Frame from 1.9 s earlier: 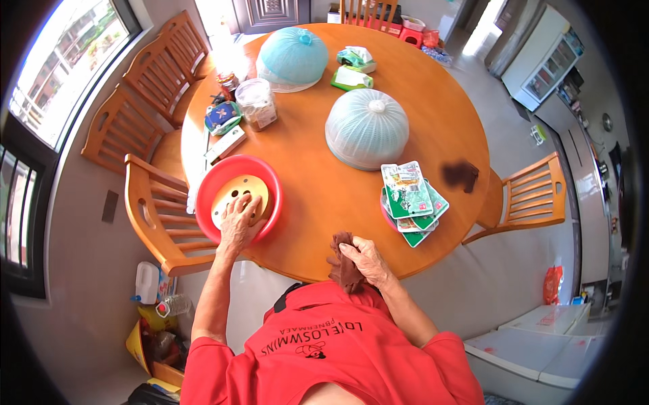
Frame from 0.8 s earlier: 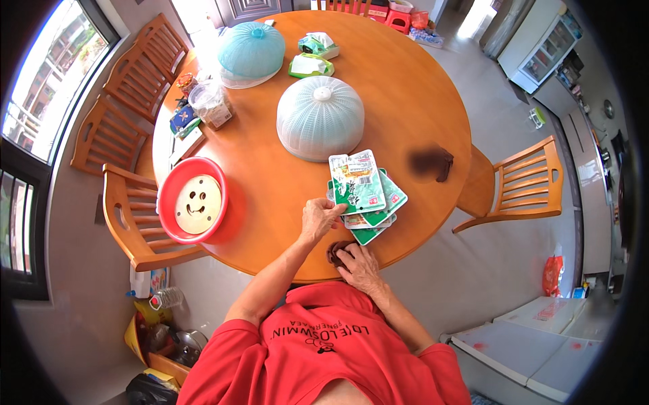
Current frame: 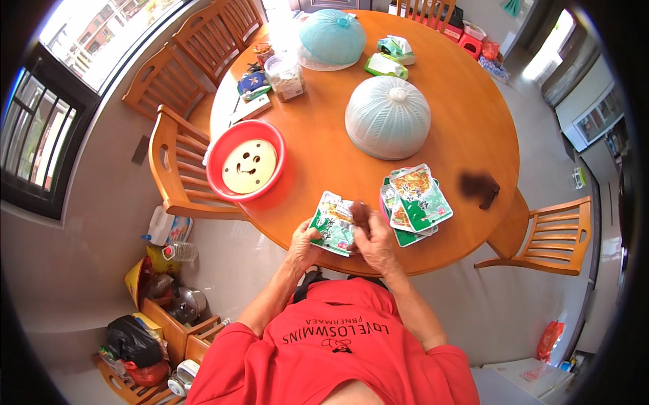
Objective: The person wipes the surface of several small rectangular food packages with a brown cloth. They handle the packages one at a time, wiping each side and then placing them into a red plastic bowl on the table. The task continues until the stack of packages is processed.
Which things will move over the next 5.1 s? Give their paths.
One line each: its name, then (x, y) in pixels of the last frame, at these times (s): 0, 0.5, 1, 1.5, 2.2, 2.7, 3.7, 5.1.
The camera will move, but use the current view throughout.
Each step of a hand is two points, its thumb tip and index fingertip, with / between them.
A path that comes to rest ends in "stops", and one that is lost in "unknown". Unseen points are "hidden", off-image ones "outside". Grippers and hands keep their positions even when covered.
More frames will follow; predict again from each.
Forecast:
brown wiping cloth: (361, 218) (343, 228) (348, 236) (314, 242) (345, 226) (351, 227) (329, 250) (303, 186)
green and white food packet: (336, 223) (327, 236) (332, 234) (335, 227) (327, 236) (326, 222) (321, 199) (289, 206)
left hand: (321, 234)/(324, 217) (318, 236)/(325, 228) (317, 229)/(325, 225) (312, 226)/(324, 226) (323, 236)/(327, 225) (315, 228)/(318, 211) (306, 198)/(311, 184) (270, 185)/(306, 177)
right hand: (355, 231)/(359, 216) (345, 214)/(348, 205) (348, 239)/(352, 234) (321, 258)/(318, 249) (339, 240)/(349, 227) (356, 220)/(361, 213) (329, 208)/(334, 188) (311, 159)/(311, 142)

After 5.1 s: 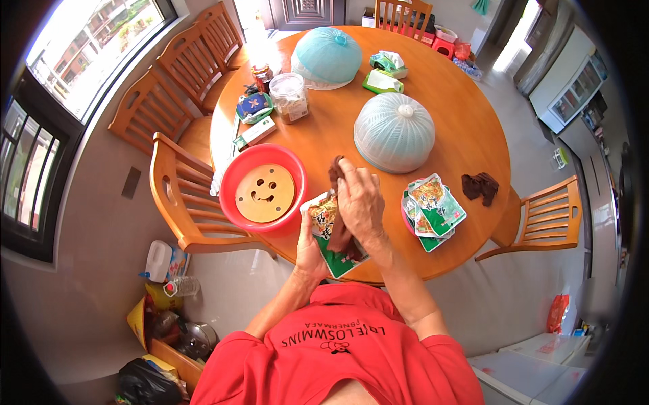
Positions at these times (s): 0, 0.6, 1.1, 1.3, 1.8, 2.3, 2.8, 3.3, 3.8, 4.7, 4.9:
brown wiping cloth: (339, 208) (346, 258) (314, 213) (307, 235) (323, 208) (307, 207) (315, 224) (334, 256) (345, 267) (427, 283) (435, 280)
green and white food packet: (327, 229) (319, 215) (319, 247) (312, 230) (307, 236) (306, 237) (296, 223) (267, 169) (265, 184) stops
left hand: (305, 210)/(339, 198) (283, 200)/(314, 188) (295, 214)/(323, 203) (285, 217)/(315, 211) (288, 215)/(320, 203) (285, 216)/(315, 203) (288, 216)/(313, 203) (271, 186)/(271, 161) (290, 198)/(276, 166) (422, 216)/(405, 215) (415, 210)/(404, 213)
right hand: (344, 181)/(344, 163) (352, 272)/(347, 247) (313, 230)/(308, 209) (316, 257)/(303, 244) (332, 225)/(324, 201) (307, 227)/(306, 200) (316, 234)/(311, 207) (335, 269)/(330, 248) (344, 275)/(343, 254) (429, 284)/(427, 277) (437, 281)/(435, 275)

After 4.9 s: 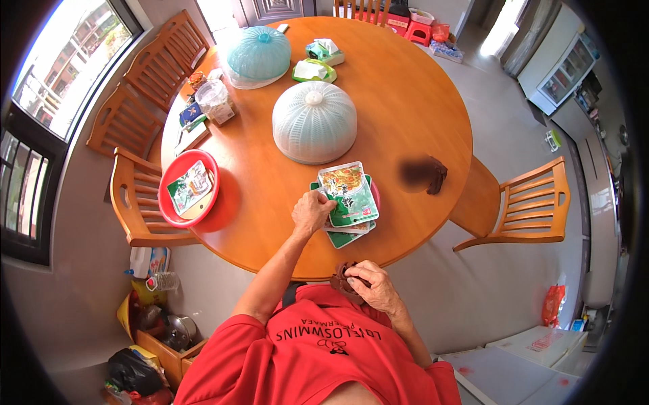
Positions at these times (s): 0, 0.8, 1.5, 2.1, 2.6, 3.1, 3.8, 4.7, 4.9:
brown wiping cloth: (348, 279) (267, 233) (258, 223) (256, 216) (263, 213) (256, 227) (257, 250) (246, 249) (283, 236)
green and white food packet: (348, 193) (257, 212) (213, 212) (203, 205) (193, 216) (196, 225) (191, 220) (196, 212) (189, 211)
left hand: (335, 202)/(324, 206) (256, 212)/(277, 205) (241, 212)/(251, 201) (220, 202)/(229, 191) (222, 212)/(233, 198) (226, 218)/(236, 200) (216, 214)/(220, 199) (209, 208)/(219, 195) (206, 207)/(215, 193)
right hand: (350, 280)/(348, 273) (271, 237)/(264, 215) (261, 199)/(259, 176) (266, 214)/(262, 200) (262, 193)/(267, 171) (260, 207)/(259, 181) (274, 256)/(255, 250) (260, 258)/(247, 248) (290, 216)/(286, 212)

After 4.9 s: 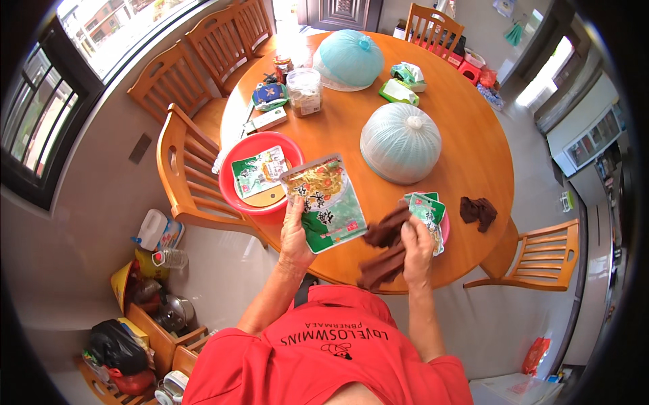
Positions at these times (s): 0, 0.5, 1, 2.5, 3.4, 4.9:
brown wiping cloth: (385, 246) (369, 230) (361, 226) (377, 223) (344, 267) (331, 226)
green and white food packet: (324, 202) (349, 206) (336, 220) (302, 196) (305, 201) (298, 180)
left hand: (302, 200)/(312, 187) (334, 216)/(316, 188) (316, 208)/(335, 189) (295, 191)/(295, 178) (295, 195)/(302, 179) (274, 183)/(302, 171)
right hand: (398, 229)/(393, 224) (356, 231)/(360, 213) (352, 207)/(351, 188) (379, 227)/(386, 213) (358, 264)/(344, 248) (315, 217)/(320, 202)

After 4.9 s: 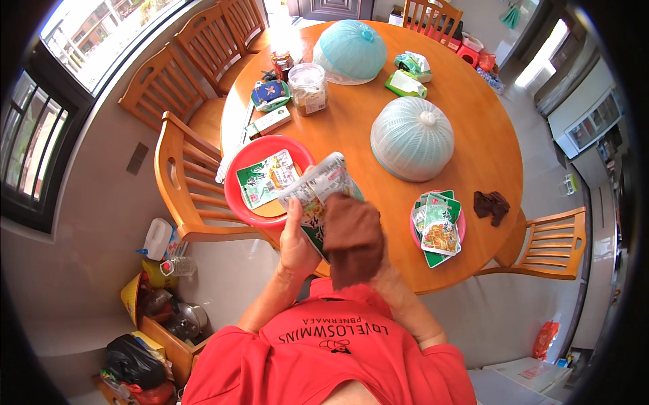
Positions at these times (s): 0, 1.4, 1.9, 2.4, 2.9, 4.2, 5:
brown wiping cloth: (353, 239) (336, 263) (364, 279) (368, 267) (370, 252) (413, 285) (420, 271)
green and white food packet: (319, 197) (317, 198) (269, 180) (278, 185) stops
left hand: (290, 199)/(318, 182) (300, 199)/(309, 183) (262, 168)/(261, 160) (276, 173)/(265, 161) (344, 230)/(347, 210) (430, 239)/(424, 204) (432, 221)/(416, 205)
right hand: (335, 230)/(340, 214) (317, 274)/(312, 251) (354, 292)/(353, 276) (352, 268)/(355, 254) (357, 260)/(355, 247) (426, 283)/(425, 273) (432, 258)/(433, 249)

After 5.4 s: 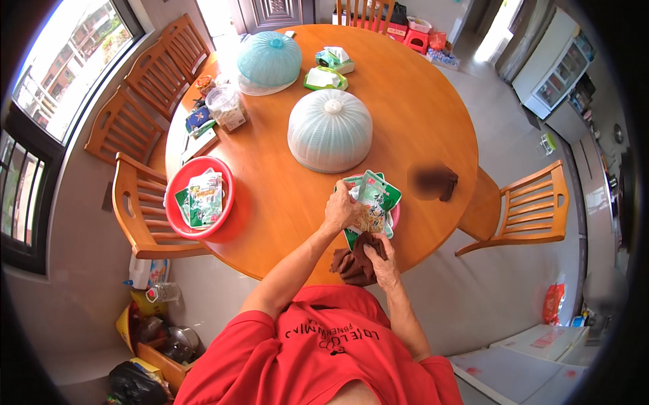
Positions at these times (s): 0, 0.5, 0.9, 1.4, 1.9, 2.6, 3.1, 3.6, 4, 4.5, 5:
brown wiping cloth: (358, 260) (359, 260) (357, 266) (297, 238) (271, 224) (293, 235) (277, 230) (281, 253) (311, 239) (271, 263) (264, 239)
green and white food packet: (371, 204) (374, 204) (349, 205) (298, 222) (280, 235) (263, 226) (266, 231) (256, 218) (262, 229) (248, 214) (248, 217)
left hand: (362, 201)/(353, 198) (368, 200)/(358, 196) (341, 202)/(339, 197) (286, 211)/(312, 217) (254, 213)/(292, 214) (232, 204)/(274, 202) (248, 210)/(285, 209) (250, 211)/(268, 204) (256, 220)/(271, 210) (232, 207)/(255, 198) (234, 214)/(262, 210)
right hand: (365, 246)/(368, 237) (366, 245)/(369, 236) (373, 251)/(377, 239) (306, 227)/(303, 212) (279, 218)/(276, 204) (300, 212)/(300, 201) (279, 207)/(273, 194) (287, 230)/(285, 220) (310, 222)/(315, 217) (272, 259)/(270, 253) (265, 234)/(262, 226)

